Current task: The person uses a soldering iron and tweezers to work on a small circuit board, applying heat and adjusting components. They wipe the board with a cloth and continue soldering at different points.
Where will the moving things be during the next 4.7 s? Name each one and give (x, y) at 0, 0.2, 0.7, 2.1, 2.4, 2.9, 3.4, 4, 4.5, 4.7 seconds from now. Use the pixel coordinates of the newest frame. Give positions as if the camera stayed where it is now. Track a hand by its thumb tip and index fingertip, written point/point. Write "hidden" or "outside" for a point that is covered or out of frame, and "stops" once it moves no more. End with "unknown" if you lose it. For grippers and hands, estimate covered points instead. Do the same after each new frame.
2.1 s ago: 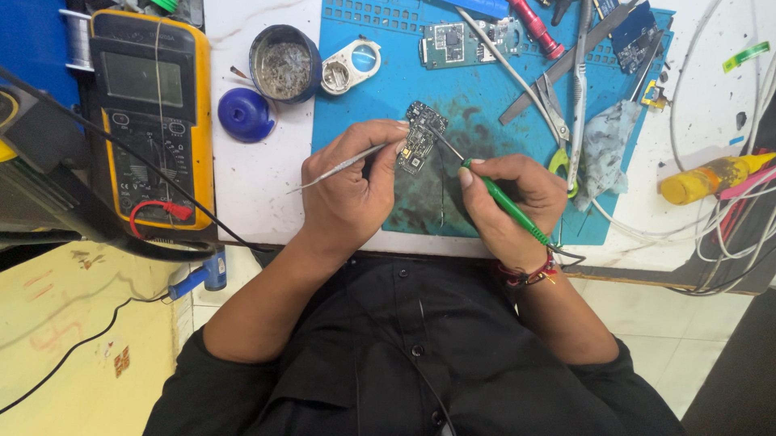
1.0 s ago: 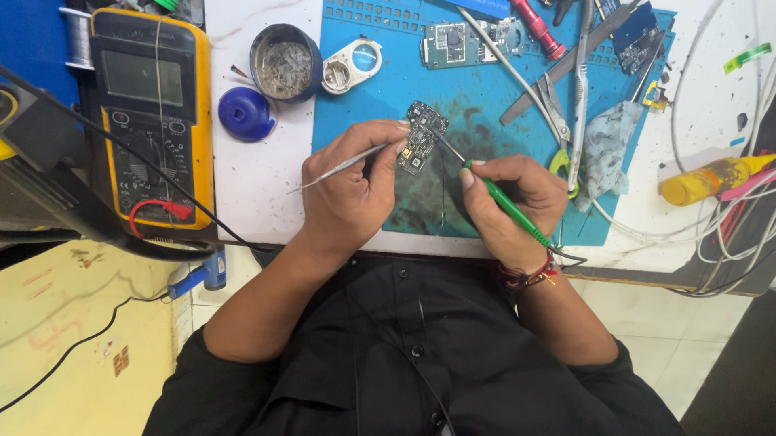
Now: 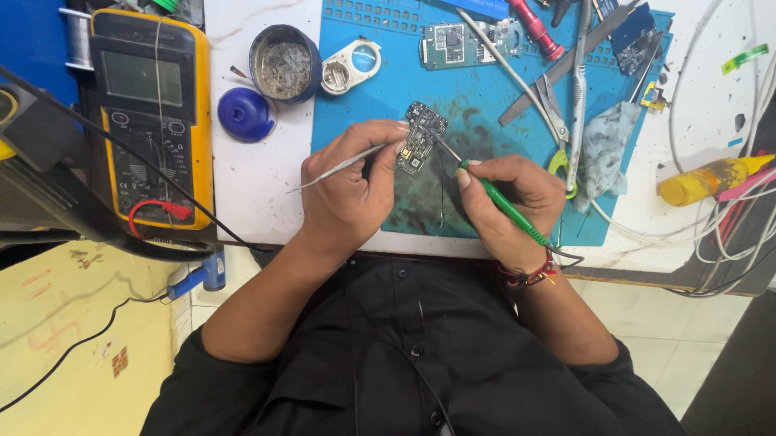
small black circuit board: (420, 136) (419, 136) (419, 136) (370, 145) (328, 163) (354, 164) (397, 167) (415, 169) (425, 173) (425, 172)
green soldering iron: (495, 194) (494, 194) (496, 196) outside hidden hidden hidden hidden hidden hidden
thin metal scraper tool: (343, 166) (343, 166) (343, 166) (267, 175) (222, 203) (253, 193) (396, 258) (588, 159) (527, 184) (532, 185)
left hand: (399, 141)/(396, 131) (399, 142)/(396, 131) (398, 141)/(396, 131) (339, 148)/(338, 141) (296, 170)/(288, 164) (322, 174)/(315, 167) (450, 243)/(438, 219) (425, 199)/(398, 143) (404, 189)/(416, 143) (406, 190)/(417, 143)
right hand: (466, 173)/(474, 169) (467, 173)/(476, 169) (468, 172)/(477, 169) outside outside outside (475, 222)/(495, 188) (486, 184)/(494, 172) (460, 163)/(462, 150) (457, 164)/(465, 159)

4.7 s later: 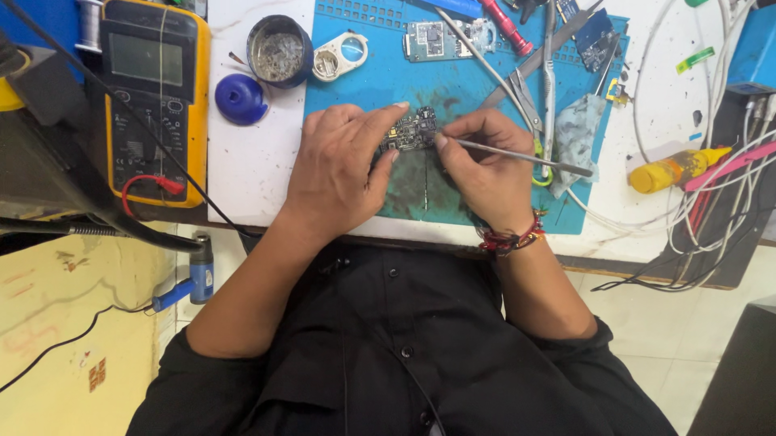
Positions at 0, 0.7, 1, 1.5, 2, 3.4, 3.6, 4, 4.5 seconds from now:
thin metal scraper tool: (509, 154) (501, 158) (496, 159) (488, 170) (484, 174) (478, 182) (478, 181) (482, 173) (484, 169)
right hand: (440, 137)/(447, 132) (433, 140)/(436, 135) (433, 139)/(435, 134) (427, 145)/(430, 137) (425, 145)/(430, 138) (429, 149)/(428, 139) (430, 149)/(429, 139) (434, 138)/(439, 130) (432, 139)/(441, 132)

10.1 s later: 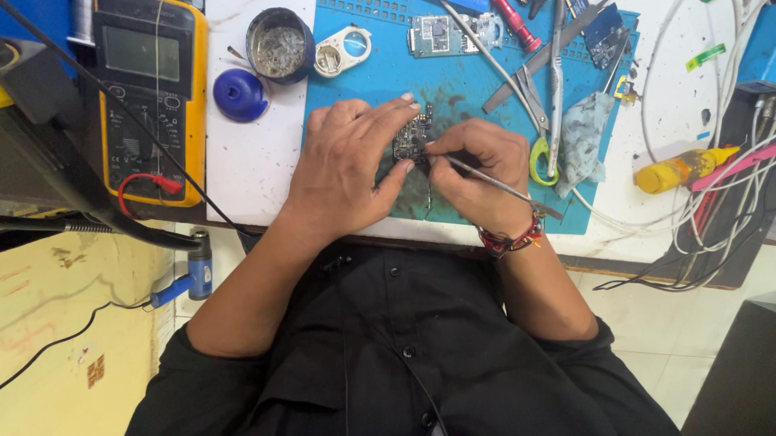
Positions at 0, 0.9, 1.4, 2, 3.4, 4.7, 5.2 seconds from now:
thin metal scraper tool: (489, 179) (489, 180) (511, 151) (504, 137) stops
right hand: (439, 156)/(435, 145) (443, 155)/(440, 146) (447, 140)/(447, 133) (436, 133)/(440, 131) stops

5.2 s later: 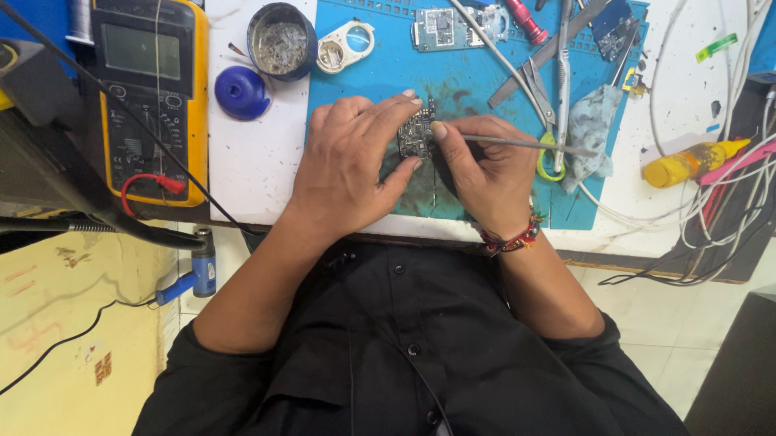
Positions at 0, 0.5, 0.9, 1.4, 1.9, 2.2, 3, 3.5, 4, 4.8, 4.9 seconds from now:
small black circuit board: (416, 130) (416, 130) (416, 130) (422, 132) (427, 134) (422, 147) stops
thin metal scraper tool: (510, 142) (514, 138) (514, 136) (520, 134) (559, 51) (539, 55) stops
stained light blue cloth: (593, 131) (593, 131) (593, 131) (593, 131) (593, 131) (606, 117) (502, 128) (437, 147) (389, 133) (383, 126) (385, 128)
metal tweezers: (624, 56) (624, 56) (624, 56) (624, 56) (624, 56) (642, 57) (648, 111) (647, 135) (526, 183) (471, 180) (473, 181)
left hand: (414, 165)/(415, 104) (414, 165)/(415, 104) (414, 165)/(415, 104) (417, 167)/(416, 106) (428, 170)/(399, 170) (428, 173)/(416, 103) (457, 214)/(438, 133) (407, 164)/(405, 163) (360, 127)/(374, 118) (350, 128)/(368, 111) (354, 129)/(371, 113)
right hand: (440, 126)/(446, 129) (442, 123)/(449, 126) (444, 124)/(450, 127) (447, 127)/(450, 129) (497, 110)/(499, 140) (627, 97)/(631, 88) (589, 123)/(593, 124) (660, 139)/(648, 130) (526, 181)/(532, 169) (467, 183)/(468, 167) (477, 183)/(477, 168)

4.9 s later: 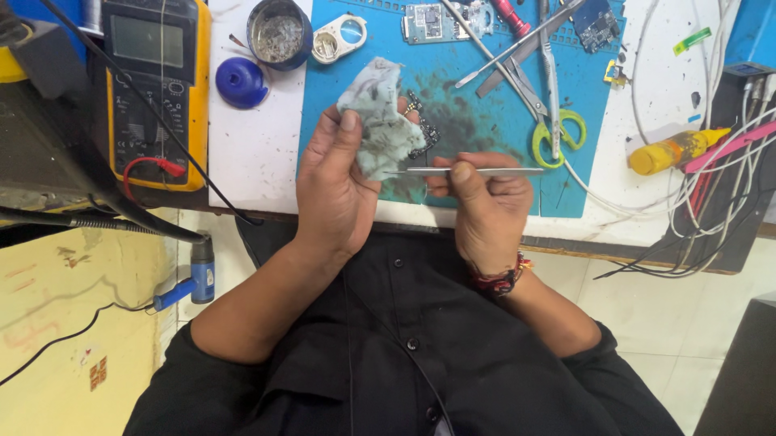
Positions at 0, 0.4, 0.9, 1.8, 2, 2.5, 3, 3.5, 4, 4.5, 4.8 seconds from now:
stained light blue cloth: (378, 119) (431, 158) (415, 183) (397, 217) (398, 213) (406, 194) (432, 191) (433, 188) (432, 186) (430, 180) (430, 180)
metal tweezers: (463, 171) (507, 236) (544, 194) (495, 220) (466, 237) (447, 219) (453, 221) (466, 183) (468, 179) stops
left hand: (349, 116)/(365, 102) (406, 197)/(383, 152) (442, 223)/(417, 223) (419, 189)/(423, 181) (413, 181)/(420, 173) (407, 173)/(417, 156) (425, 206)/(435, 181) (409, 170)/(387, 90) (409, 166)/(392, 88) stops
right hand: (466, 170)/(466, 157) (492, 225)/(515, 222) (558, 199)/(560, 186) (478, 217)/(473, 198) (448, 224)/(446, 223) (439, 214)/(434, 215) (430, 214)/(435, 187) (442, 169)/(439, 151) (439, 164)/(440, 147) stops

